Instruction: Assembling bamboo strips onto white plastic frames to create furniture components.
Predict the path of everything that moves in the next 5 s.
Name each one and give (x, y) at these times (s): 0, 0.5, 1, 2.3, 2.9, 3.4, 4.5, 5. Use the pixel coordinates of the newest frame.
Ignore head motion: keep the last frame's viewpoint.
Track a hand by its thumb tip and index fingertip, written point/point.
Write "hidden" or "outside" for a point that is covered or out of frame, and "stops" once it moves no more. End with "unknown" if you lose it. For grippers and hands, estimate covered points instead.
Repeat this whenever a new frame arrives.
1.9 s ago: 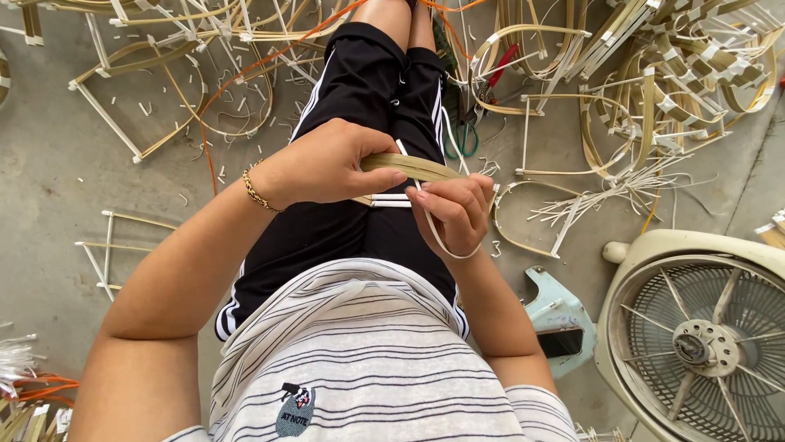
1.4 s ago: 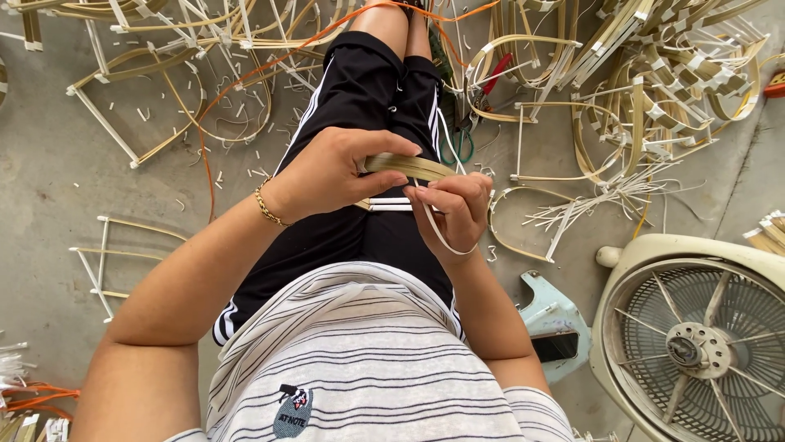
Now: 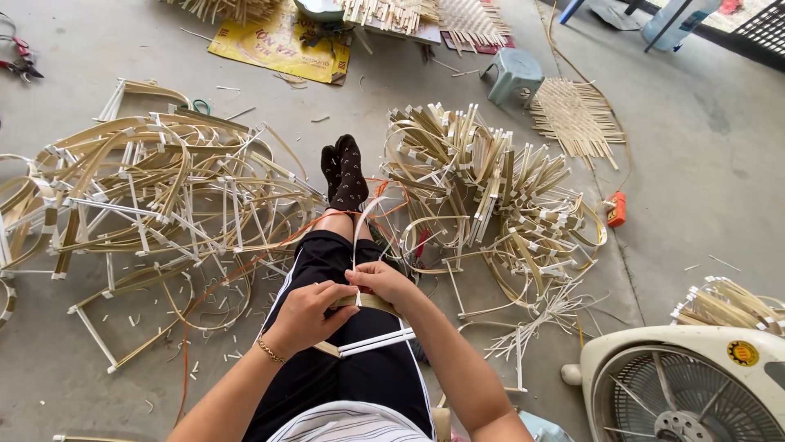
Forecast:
U-shaped bamboo frame with white crossbars: (370, 312) (371, 317) (375, 319) (349, 311) (350, 321) (346, 315) stops
thin white binding strip: (362, 219) (322, 273) (322, 270) (361, 377) (326, 264) (357, 238) (275, 260) (346, 280)
left hand: (355, 309)/(354, 292) (352, 316)/(355, 296) (348, 325)/(351, 310) (336, 318)/(337, 301) (339, 338)/(339, 305) (330, 326)/(335, 305) (336, 338)/(342, 306) (330, 328)/(335, 307)
right hand: (348, 271)/(351, 285) (345, 300)/(343, 309) (351, 302)/(351, 316) (337, 349)/(340, 340) (346, 271)/(346, 289) (381, 272)/(383, 275) (343, 297)/(346, 306) (359, 324)/(357, 321)

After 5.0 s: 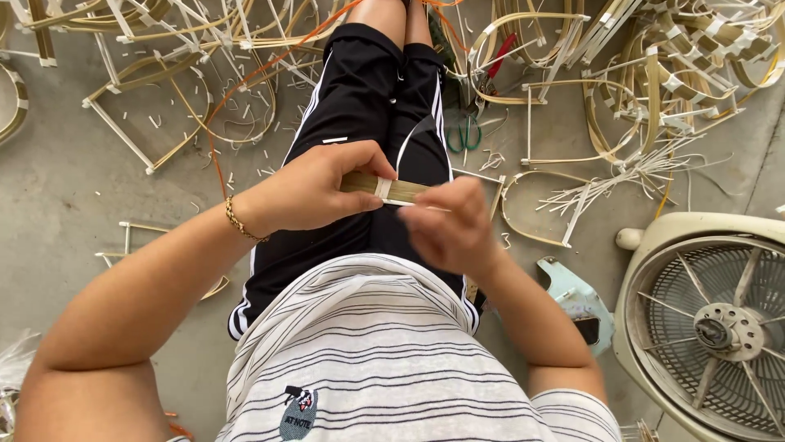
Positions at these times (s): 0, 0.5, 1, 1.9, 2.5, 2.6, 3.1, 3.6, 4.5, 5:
U-shaped bamboo frame with white crossbars: (397, 193) (396, 204) (421, 198) (273, 131) (294, 184) (311, 180) (338, 120) (323, 62) (286, 37) (306, 60)
thin white binding strip: (407, 141) (421, 189) (430, 168) (459, 143) (482, 89) (493, 102) (472, 105) (466, 104) (420, 76) (406, 88)
U-shaped bamboo frame with white crossbars: (525, 43) (525, 43) (525, 43) (525, 43) (525, 43) (525, 43) (525, 43) (525, 43) (559, 55) (588, 31)
left hand: (379, 203)/(387, 178) (384, 223)/(392, 199) (364, 179)/(395, 165) (317, 138)/(334, 130) (309, 134)/(323, 110) (316, 131)/(325, 107) (329, 123)/(340, 109) (337, 120)/(342, 119) (331, 95)/(339, 86) (330, 112)/(335, 106)
right hand: (417, 204)/(414, 202) (415, 162)/(412, 170) (432, 130)/(426, 141) (602, 164)/(574, 191) (569, 170)/(562, 162) (535, 165)/(526, 154) (459, 169)/(452, 158) (453, 167)/(443, 158) (511, 102)/(513, 103) (553, 91)/(573, 83)

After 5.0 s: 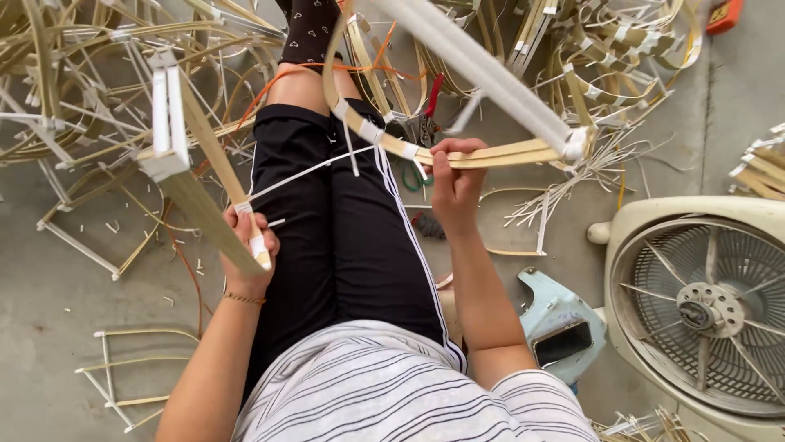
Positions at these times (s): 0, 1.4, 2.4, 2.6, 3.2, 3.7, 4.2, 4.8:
U-shaped bamboo frame with white crossbars: (202, 172) (249, 191) (282, 176) (281, 177) (282, 177) (276, 180) (274, 179) (267, 182)
thin white binding strip: (313, 168) (338, 204) (347, 195) (345, 196) (343, 196) (343, 193) (341, 193) (336, 196)
U-shaped bamboo frame with white crossbars: (454, 98) outside outside outside outside outside outside outside
left hand: (241, 212)/(246, 205) (260, 234)/(268, 230) (278, 220)/(285, 217) (276, 222)/(284, 218) stops
right hand: (442, 154)/(456, 143) outside outside outside outside outside outside outside

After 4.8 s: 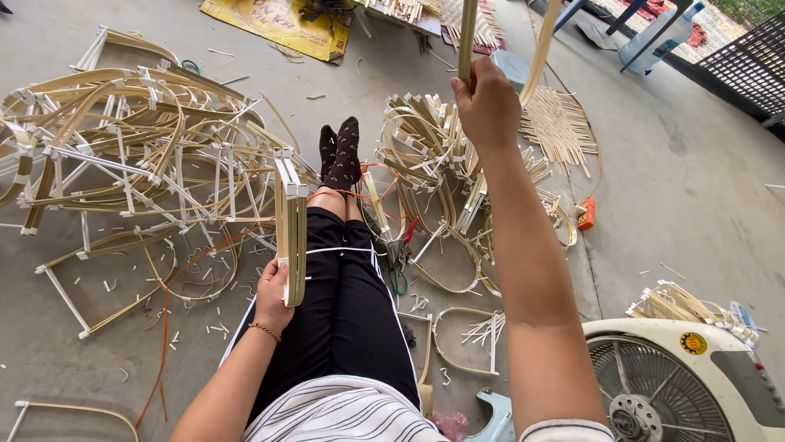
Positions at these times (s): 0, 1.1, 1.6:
U-shaped bamboo frame with white crossbars: (291, 228) (317, 167) (277, 244)
thin white binding strip: (341, 249) (403, 206) (349, 240)
U-shaped bamboo frame with white crossbars: (509, 37) (473, 77) (443, 83)
left hand: (283, 263)/(291, 259) (356, 198)/(369, 190) (305, 272)/(312, 266)
right hand: (454, 80)/(470, 80) (484, 125)/(478, 123) (467, 152)/(466, 146)

